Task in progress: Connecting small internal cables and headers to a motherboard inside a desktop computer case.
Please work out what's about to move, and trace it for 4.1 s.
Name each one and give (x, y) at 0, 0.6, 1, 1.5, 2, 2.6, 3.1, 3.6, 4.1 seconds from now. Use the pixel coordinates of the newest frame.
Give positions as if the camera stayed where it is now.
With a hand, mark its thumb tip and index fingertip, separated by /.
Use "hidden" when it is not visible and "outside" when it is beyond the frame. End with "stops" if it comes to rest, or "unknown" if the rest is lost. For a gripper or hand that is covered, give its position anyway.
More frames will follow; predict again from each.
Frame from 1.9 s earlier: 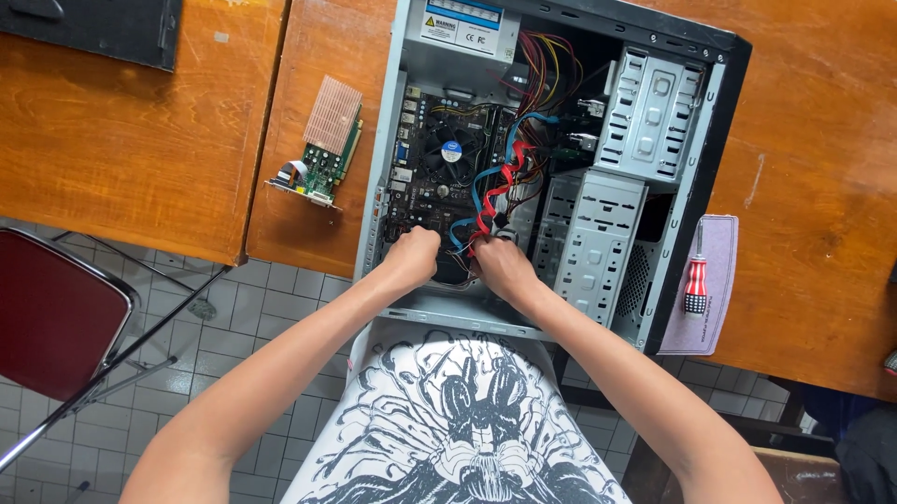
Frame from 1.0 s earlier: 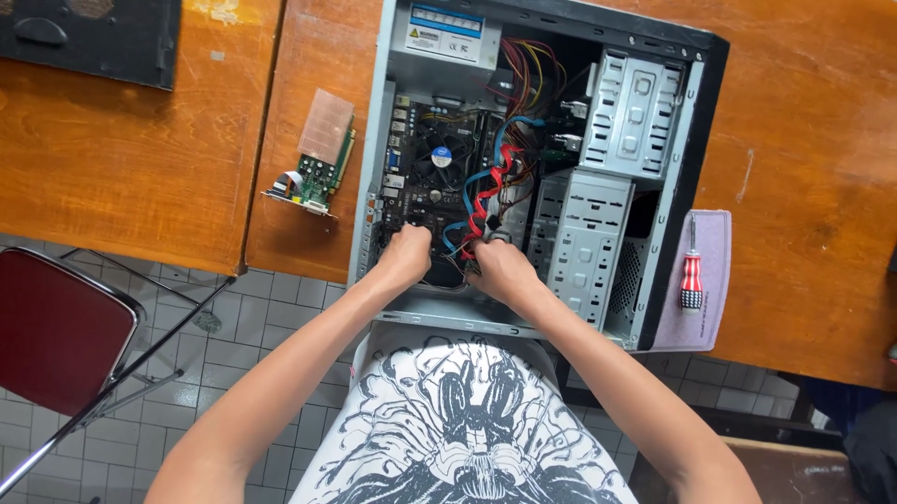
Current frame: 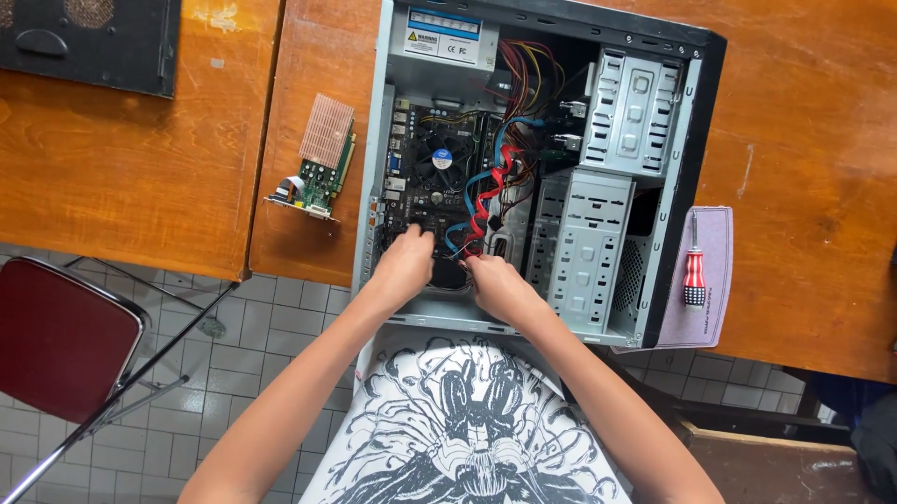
bundle of thin front-panel wires with connectors: (451, 266) (449, 270) (458, 265) (479, 263) (499, 264) (513, 258) (522, 272) (513, 271) (501, 288)
left hand: (428, 260)/(427, 250) (437, 242)/(435, 246) (443, 247)/(445, 248) (479, 278)/(478, 262) (492, 279)/(498, 263) (495, 265)/(497, 250) (518, 227)/(527, 220) (483, 287)/(471, 268) (479, 301)/(468, 289)
right hand: (482, 287)/(474, 278) (464, 273)/(464, 280) (476, 266)/(483, 278) (486, 279)/(487, 284) (510, 276)/(504, 264) (541, 267)/(538, 252) (525, 325)/(527, 313) (559, 313)/(552, 302) (537, 295)/(526, 293)

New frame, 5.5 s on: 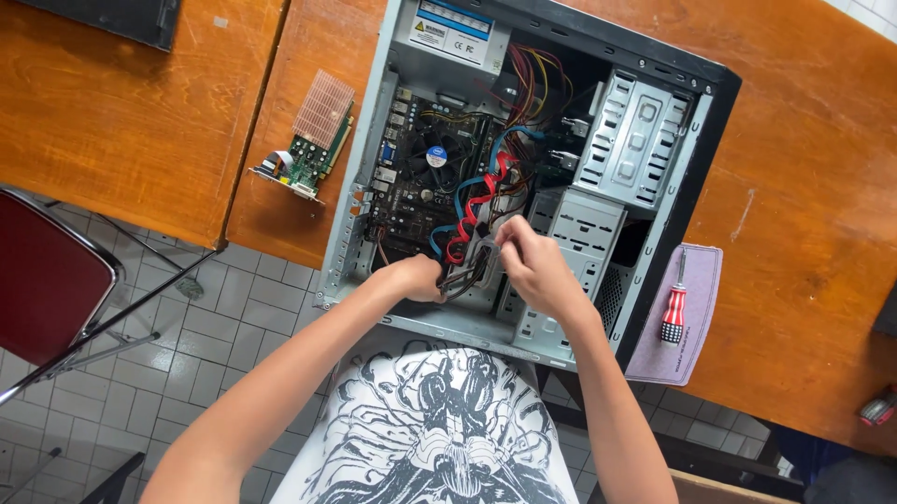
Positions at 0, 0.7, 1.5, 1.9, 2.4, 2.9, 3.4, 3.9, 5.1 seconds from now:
left hand: (441, 298)/(435, 288) (451, 281)/(446, 289) (445, 281)/(448, 265) (440, 279)/(441, 276) (432, 283)/(438, 280) (438, 257)/(447, 256) (457, 250)/(459, 236) (420, 276)/(419, 278) (480, 244)/(483, 224)
right hand: (508, 247)/(498, 249) (463, 291)/(456, 275) (499, 263)/(499, 261) (472, 312)/(465, 301) (496, 269)/(489, 252) (462, 278)/(472, 269) (491, 259)/(484, 254) (514, 246)/(506, 244) (479, 243)/(483, 230)

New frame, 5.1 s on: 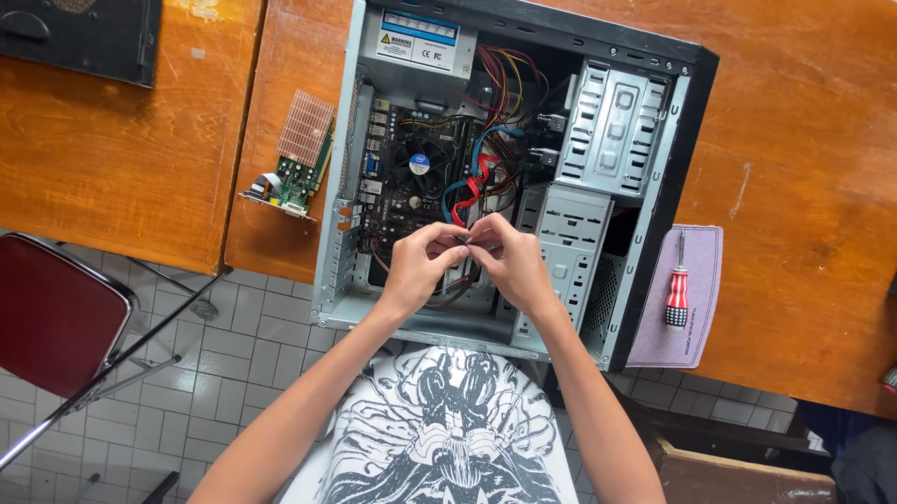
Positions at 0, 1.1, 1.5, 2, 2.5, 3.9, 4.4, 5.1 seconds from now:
left hand: (466, 250)/(469, 230) (459, 255)/(464, 244) (459, 252)/(464, 247) (455, 246)/(461, 244) stops
right hand: (466, 249)/(469, 236) (472, 254)/(475, 234) (469, 255)/(475, 240) (471, 250)/(477, 237) (497, 233)/(502, 217) (460, 247)/(461, 232) (460, 244)/(458, 241) (464, 244)/(463, 255)

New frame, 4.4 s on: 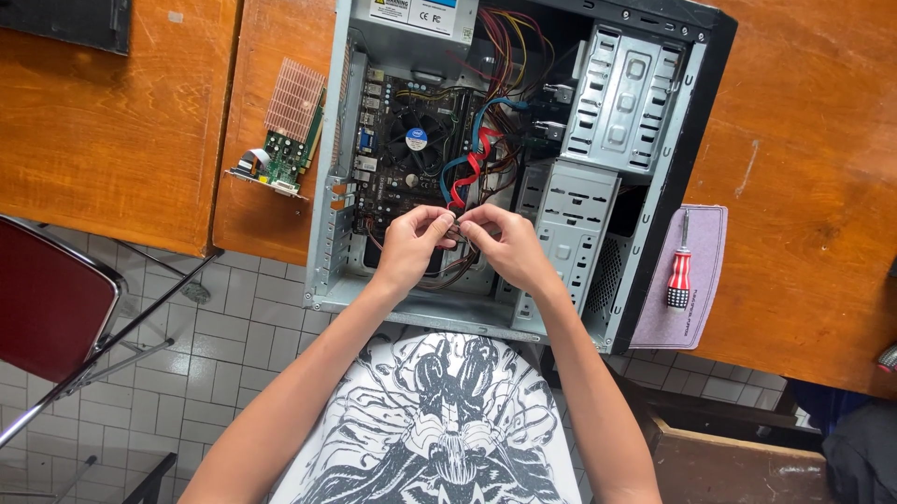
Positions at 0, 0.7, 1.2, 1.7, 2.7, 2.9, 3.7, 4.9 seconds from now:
bundle of thin front-panel wires with connectors: (460, 260) (460, 261) (459, 261) (458, 260) (456, 263) (457, 263) (445, 276) (445, 273)
left hand: (450, 216)/(455, 214) (452, 220)/(457, 219) (452, 220)/(456, 221) (448, 218)/(454, 219) (449, 215)/(454, 216) (449, 219)/(454, 220) (421, 279)/(433, 266) (423, 278)/(435, 275)
right hand: (462, 223)/(459, 221) (466, 224)/(465, 235) (461, 225)/(466, 234) (457, 227)/(456, 221) (459, 222)/(455, 226) (461, 223)/(458, 228) (464, 244)/(464, 243) (461, 249)/(458, 230)

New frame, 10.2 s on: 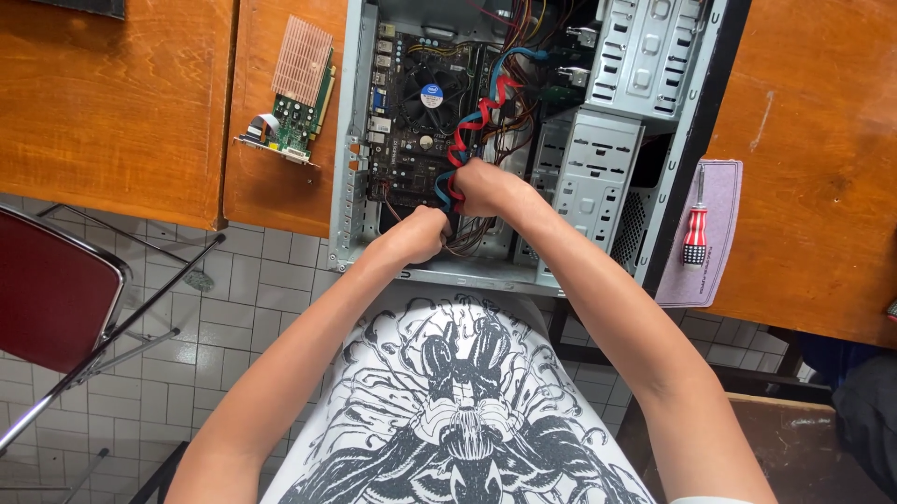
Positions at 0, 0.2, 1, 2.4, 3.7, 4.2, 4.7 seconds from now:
left hand: (440, 240)/(447, 239) (441, 238)/(447, 236) (444, 237)/(450, 238) (435, 225)/(445, 220) (438, 249)/(450, 240) stops
right hand: (461, 208)/(469, 204) (462, 212)/(469, 204) (466, 217)/(468, 211) (505, 180)/(500, 176) (479, 231)/(481, 230) (476, 219)/(480, 215) (473, 216)/(478, 214)

